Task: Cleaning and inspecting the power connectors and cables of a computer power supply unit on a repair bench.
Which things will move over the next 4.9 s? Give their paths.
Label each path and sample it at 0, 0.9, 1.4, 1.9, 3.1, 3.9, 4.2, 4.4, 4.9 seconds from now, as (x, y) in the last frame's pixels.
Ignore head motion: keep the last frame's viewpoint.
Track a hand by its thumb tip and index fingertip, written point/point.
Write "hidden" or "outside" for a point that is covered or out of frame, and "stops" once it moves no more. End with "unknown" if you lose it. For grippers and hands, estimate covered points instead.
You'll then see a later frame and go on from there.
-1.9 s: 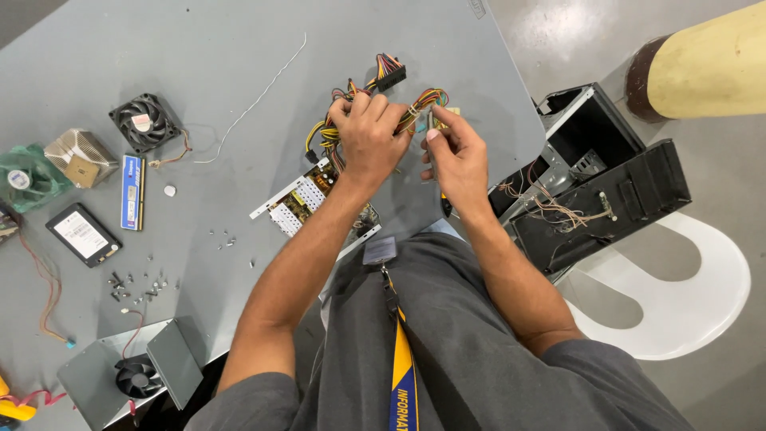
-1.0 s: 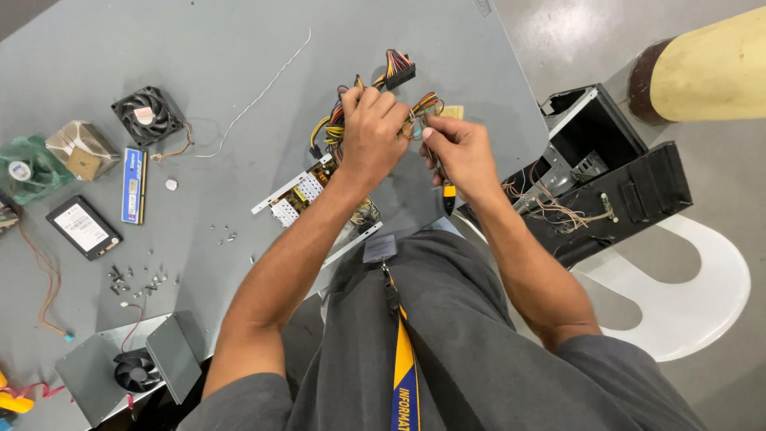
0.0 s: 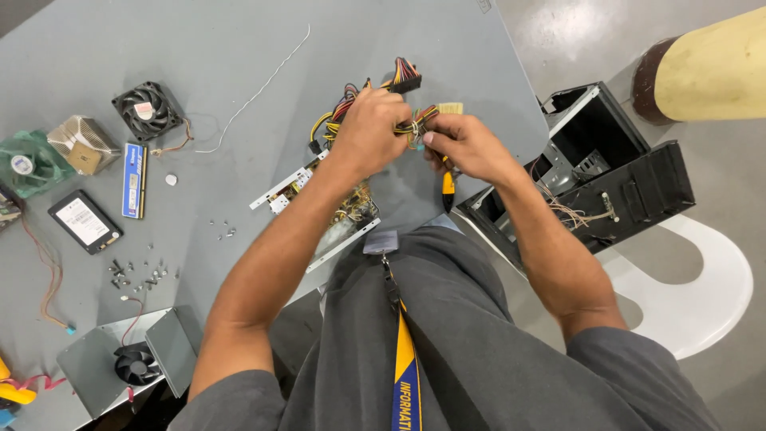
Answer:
multicolored power supply cable bundle: (385, 104) (388, 109) (391, 117) (401, 133) (402, 148) (372, 98) (372, 97) (371, 103) (368, 104)
open power supply circuit board in metal tray: (317, 206) (317, 206) (317, 206) (317, 206) (321, 223) (313, 212) stops
small white cable tie: (415, 127) (420, 119) (422, 130) (428, 152) (421, 154) (383, 107) (384, 110) stops
small metal cutting tool: hidden hidden hidden hidden hidden (424, 116) (416, 118) (410, 118) (408, 112)
left hand: (410, 131)/(401, 131) (414, 130)/(421, 126) (424, 160)/(413, 143) (418, 167)/(422, 163) (415, 160)/(418, 166) (371, 114)/(374, 119) (374, 119)/(378, 121) (376, 123)/(379, 125) (386, 125)/(377, 125)
right hand: (429, 138)/(416, 135) (427, 124)/(431, 121) (429, 132)/(429, 138) (435, 152)/(451, 162) (428, 151)/(426, 161) (428, 135)/(410, 114) (421, 140)/(410, 115) (416, 134)/(403, 112) (409, 120)/(403, 97)

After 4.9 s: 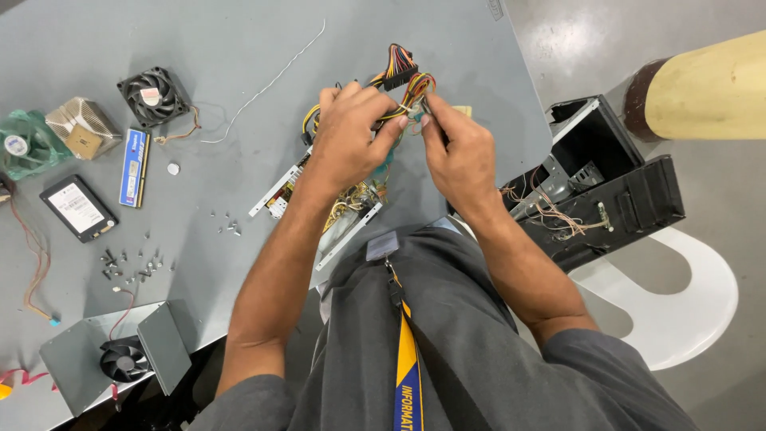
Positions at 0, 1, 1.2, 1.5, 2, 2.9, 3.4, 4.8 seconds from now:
multicolored power supply cable bundle: (388, 98) (392, 104) (391, 105) (391, 102) (385, 104) (390, 116) (387, 109) (379, 110)
small white cable tie: (406, 109) (405, 113) (403, 117) (404, 119) (400, 126) (407, 127) (411, 128) hidden
small metal cutting tool: (427, 109) (414, 114) (412, 121) (413, 124) (410, 132) (420, 129) (426, 127) hidden
left hand: (405, 120)/(396, 120) (404, 126)/(389, 129) (404, 128)/(385, 133) (404, 130)/(384, 133) (405, 134)/(379, 135) (405, 142)/(391, 146) (404, 131)/(394, 137) (412, 149)/(386, 145)
right hand: (427, 117)/(423, 93) (426, 126)/(417, 118) (422, 130)/(417, 128) (427, 129)/(409, 121) (418, 132)/(403, 126) (415, 124)/(417, 154) (435, 129)/(423, 135) (419, 152)/(426, 159)

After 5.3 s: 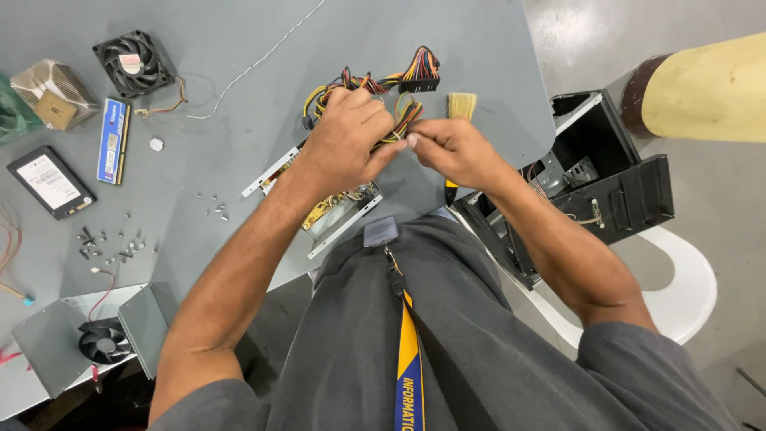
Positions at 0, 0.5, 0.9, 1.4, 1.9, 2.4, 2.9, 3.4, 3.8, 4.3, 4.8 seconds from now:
multicolored power supply cable bundle: (381, 96) (379, 98) (378, 95) (373, 96) (378, 98) (376, 105) (382, 117) (383, 115) (386, 123) (388, 117) (390, 116)
small white cable tie: (397, 136) (396, 140) (401, 125) (402, 133) (403, 140) (397, 147) (397, 155) (395, 155) (393, 163) (402, 150) (408, 149)
small metal cutting tool: hidden hidden (421, 127) (415, 126) (408, 141) (408, 152) (407, 163) (406, 174) (408, 182) hidden hidden
left hand: (410, 146)/(382, 136) (406, 150)/(380, 141) (406, 133)/(385, 130) (409, 134)/(380, 135) (409, 146)/(382, 140) (403, 151)/(377, 146) (402, 163)/(375, 157) (402, 162)/(372, 157) (403, 172)/(373, 167) (396, 156)/(381, 155) (405, 156)/(386, 157)
right hand: (410, 138)/(422, 161) (411, 137)/(420, 156) (424, 141)/(420, 130) (422, 145)/(419, 135) (421, 150)/(424, 158) (418, 149)/(399, 154) (411, 159)/(417, 173) (406, 157)/(409, 174) (409, 166)/(416, 180) (420, 150)/(410, 141) (410, 164)/(425, 153)

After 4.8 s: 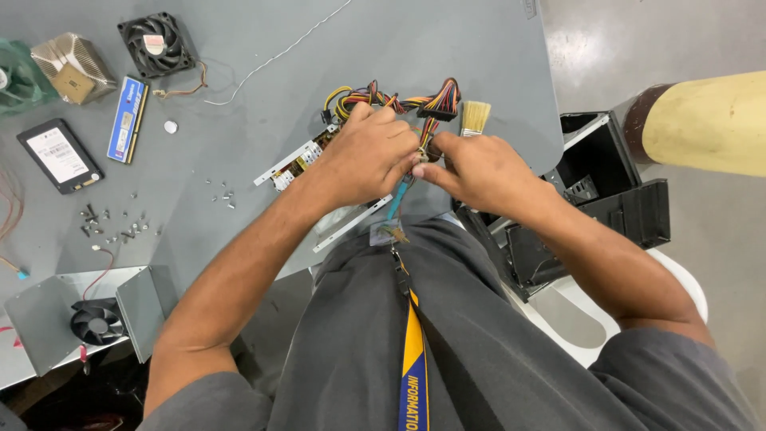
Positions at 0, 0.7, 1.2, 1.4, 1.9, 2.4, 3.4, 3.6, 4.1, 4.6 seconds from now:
multicolored power supply cable bundle: (405, 120) (408, 130) (410, 135) (407, 133) (408, 98) (380, 58) (371, 76) stops
small white cable tie: (423, 152) (422, 151) (417, 144) (414, 135) (480, 82) (461, 22) (453, 21) (461, 29) (485, 152) (470, 147)
left hand: (421, 157)/(402, 158) (419, 152)/(404, 161) (414, 147)/(398, 163) (396, 126)/(391, 154) (407, 115)/(399, 127) (371, 54)/(374, 67) (258, 172)/(266, 166) (308, 173)/(310, 164) (385, 100)/(383, 110) (393, 104)/(396, 120)
right hand: (424, 166)/(439, 157) (430, 157)/(438, 170) (420, 148)/(438, 175) (419, 140)/(428, 169) (489, 92)/(478, 103) (498, 105)/(513, 68) (454, 32)/(460, 14) (458, 32)/(463, 31) (486, 160)/(483, 157) (469, 154)/(465, 151)

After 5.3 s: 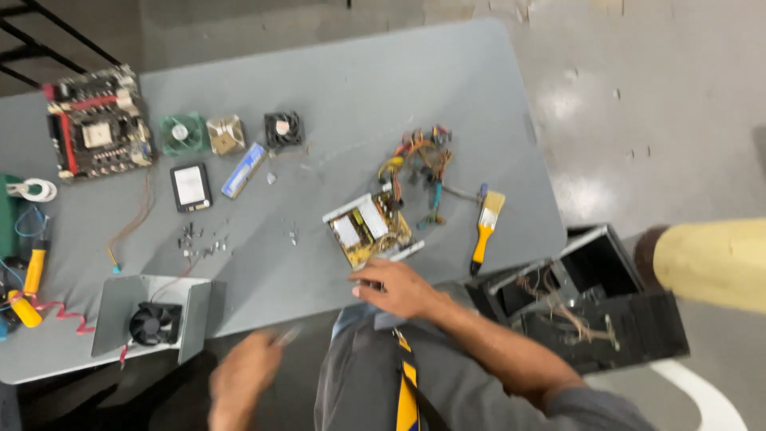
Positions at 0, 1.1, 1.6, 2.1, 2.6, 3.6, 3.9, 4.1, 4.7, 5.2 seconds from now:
multicolored power supply cable bundle: (419, 162) (421, 153) (431, 155) (417, 166) (397, 158) (439, 179) (446, 180) (451, 171) (449, 181) (429, 168)
open power supply circuit board in metal tray: (371, 231) (371, 231) (367, 231) (371, 231) (377, 227) (384, 235) (382, 238) (382, 238) (384, 249) (380, 240)
left hand: (279, 343)/(279, 351) (407, 165)/(400, 155) (403, 161)/(403, 165) (397, 144)/(395, 146) (378, 129)/(380, 135) (440, 196)/(437, 179) (436, 196)/(431, 184) (433, 182)/(430, 173) (429, 176)/(436, 191) (395, 170)/(405, 162)
right hand: (356, 290)/(349, 279) (424, 172)/(438, 174) (455, 167)/(464, 164) (468, 221)/(471, 210) (497, 232)/(498, 234) (435, 151)/(421, 146) (463, 149)/(437, 124) (485, 189)/(487, 180) (522, 101)/(523, 100) (559, 118)/(549, 122)

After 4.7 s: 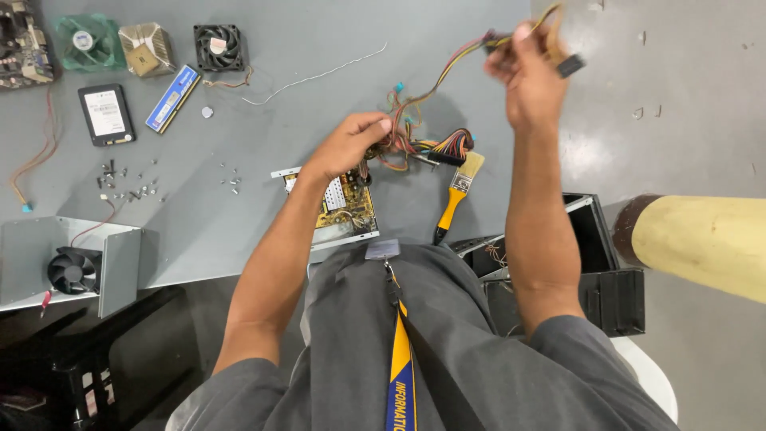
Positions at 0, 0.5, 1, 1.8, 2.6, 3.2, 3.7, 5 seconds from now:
multicolored power supply cable bundle: (413, 132) (391, 111) (402, 116) (400, 114) (423, 118) (422, 131) (417, 112) (406, 112)
open power supply circuit board in metal tray: (330, 207) (330, 195) (335, 198) (339, 196) (348, 196) (352, 199) (354, 195) (348, 200)
left hand: (390, 122)/(397, 142) (349, 110)/(363, 100) (359, 135)/(384, 103) (373, 124)/(379, 126) (387, 159)/(380, 134) (414, 126)/(419, 120) (392, 129)/(408, 127) (379, 134)/(374, 137)
right hand: (520, 30)/(522, 28) (563, 59)/(550, 63) outside (416, 125)/(427, 126) (425, 131)/(426, 125) (426, 122)/(424, 104) (406, 145)/(402, 125) (394, 145)/(387, 112)

